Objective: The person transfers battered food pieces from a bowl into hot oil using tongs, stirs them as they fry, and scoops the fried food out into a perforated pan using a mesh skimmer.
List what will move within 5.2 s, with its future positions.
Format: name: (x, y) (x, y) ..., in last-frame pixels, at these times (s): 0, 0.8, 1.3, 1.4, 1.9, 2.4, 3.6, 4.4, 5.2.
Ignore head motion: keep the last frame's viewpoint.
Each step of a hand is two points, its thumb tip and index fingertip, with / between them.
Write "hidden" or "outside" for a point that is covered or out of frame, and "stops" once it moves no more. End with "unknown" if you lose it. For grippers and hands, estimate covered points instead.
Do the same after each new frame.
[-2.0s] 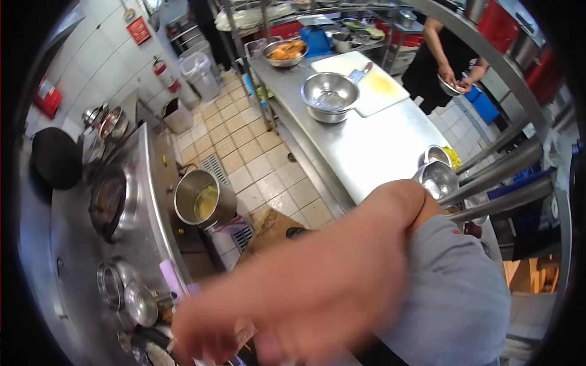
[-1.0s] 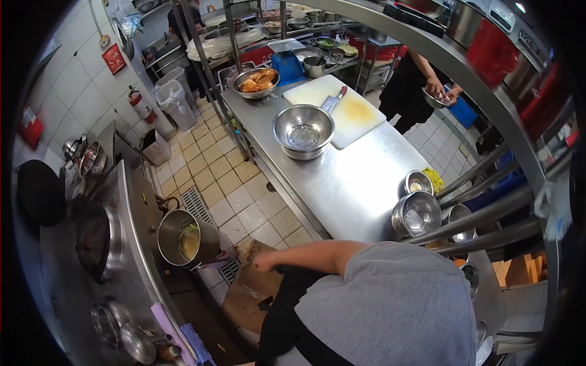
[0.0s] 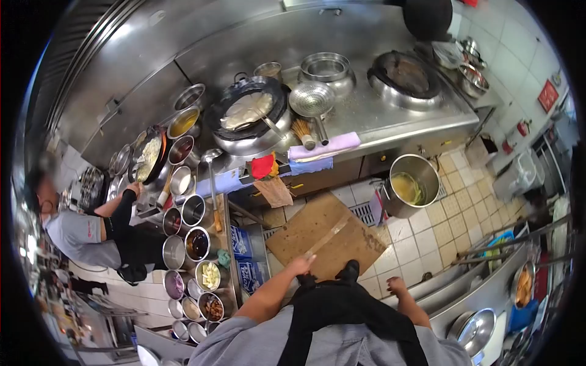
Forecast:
left hand: (315, 256)/(310, 267) (287, 297)/(285, 299) (289, 291)/(290, 290) (289, 294)/(290, 292) (282, 293)/(284, 295) (286, 287)/(287, 290) (285, 286)/(285, 286) (270, 189)/(273, 180) (250, 192)/(258, 184)
right hand: (387, 284)/(385, 282) (372, 280)/(370, 279) (375, 283)/(374, 282) (376, 285)/(375, 284) (376, 284)/(371, 283) (376, 278)/(371, 278) (375, 282)/(371, 281) (380, 277)/(377, 277) (345, 268)/(345, 271)

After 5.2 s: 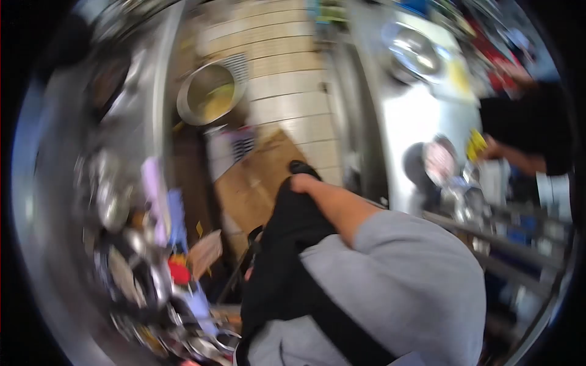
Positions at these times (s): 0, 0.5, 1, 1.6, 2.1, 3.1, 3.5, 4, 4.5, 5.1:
round mesh skimmer: (126, 277) (126, 277) (125, 275) (106, 259) (125, 278) (106, 291) (126, 279) (112, 269) (105, 258) (103, 284)
battered food pieces: (125, 277) (125, 277) (125, 277) (125, 277) (134, 296) (130, 278) stops
left hand: (202, 291)/(194, 282) (268, 294)/(271, 290) (260, 265)/(258, 263) (320, 257)/(321, 256) (308, 271)/(305, 269) (308, 263)/(306, 264) (200, 297)/(193, 290) (197, 293)/(191, 289) (306, 274)/(306, 271) (308, 266)/(310, 261)
right hand: (293, 188)/(296, 187) (265, 180)/(270, 179) (139, 259)/(132, 257) (119, 257)/(119, 259) (127, 265)/(129, 266) (117, 273)/(113, 271) (138, 283)/(132, 280) (117, 259)/(115, 258) (124, 266)/(122, 265) (110, 264)/(110, 266)

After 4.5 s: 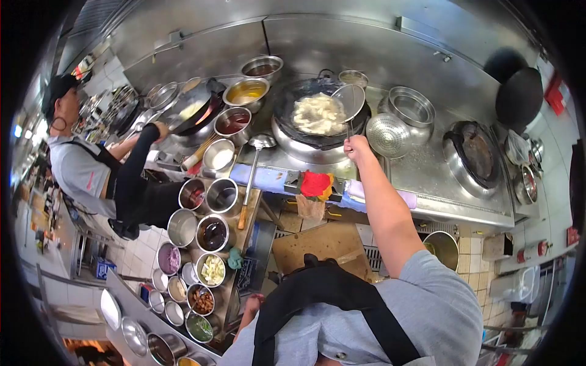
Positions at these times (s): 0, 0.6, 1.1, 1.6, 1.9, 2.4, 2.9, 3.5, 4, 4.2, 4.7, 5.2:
round mesh skimmer: (347, 102) (327, 86) (329, 111) (332, 90) (328, 99) (317, 103) (345, 81) (307, 106) (346, 112) (336, 106) (347, 99) (335, 88)
right hand: (348, 139)/(349, 137) (363, 133)/(360, 130) (342, 146)/(340, 144) (365, 136)/(364, 136) (368, 143)/(365, 139) (367, 153)/(363, 146) (373, 123)/(372, 117) (352, 136)/(351, 132) (421, 136)/(414, 124) (402, 133)/(396, 123) (362, 139)/(366, 130) (378, 134)/(375, 128)

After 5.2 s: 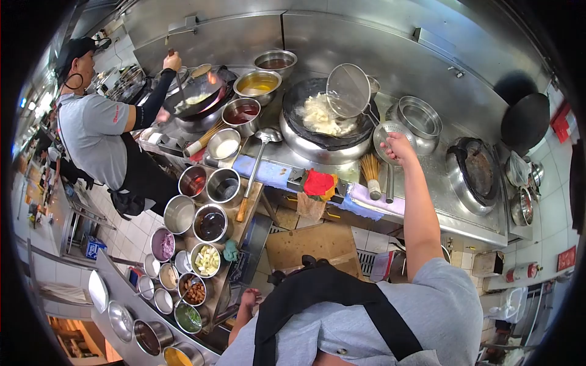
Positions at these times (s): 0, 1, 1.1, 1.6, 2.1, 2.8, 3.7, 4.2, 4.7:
round mesh skimmer: (348, 91) (344, 95) (340, 96) (360, 87) (321, 108) (325, 113) (361, 87) (323, 91) (357, 105)
left hand: (253, 289)/(257, 290) (254, 294)/(257, 295) (253, 292)/(257, 294) (253, 296)/(256, 297) (259, 302)/(261, 305) (262, 292)/(264, 295) (254, 287)/(256, 288) (256, 293)/(258, 293) (257, 293)/(261, 294)
right hand: (387, 140)/(385, 134) (372, 141)/(372, 134) (368, 137)/(365, 133) (390, 123)/(388, 118) (371, 133)/(365, 133) (400, 155)/(394, 143) (391, 135)/(391, 130) (356, 124)/(355, 123) (425, 130)/(418, 121)

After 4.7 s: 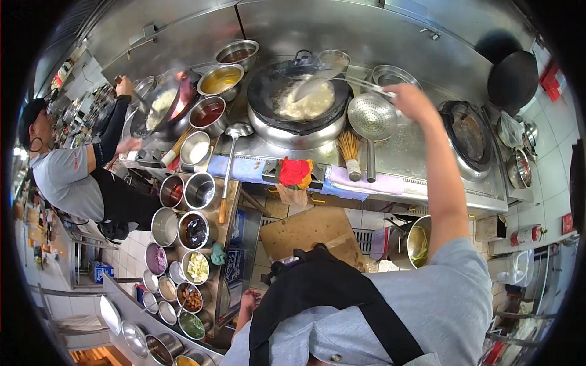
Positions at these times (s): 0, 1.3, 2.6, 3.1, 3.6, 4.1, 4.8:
round mesh skimmer: (314, 85) (331, 59) (336, 78) (401, 98) (363, 57) (312, 82) (346, 72)
battered food pieces: (306, 99) (306, 99) (315, 79) (382, 104) (366, 124) stops
left hand: (254, 290)/(258, 291) (268, 276)/(268, 275) (254, 295)/(256, 293) (253, 285)/(256, 281) (249, 289)/(251, 284) (260, 316)/(262, 312) (274, 251)/(276, 248)
right hand: (396, 101)/(387, 91) (375, 102)/(373, 96) (376, 133)/(374, 128) (426, 160)/(422, 155) (399, 115)/(398, 109) (357, 112)/(353, 112) (380, 136)/(376, 131)

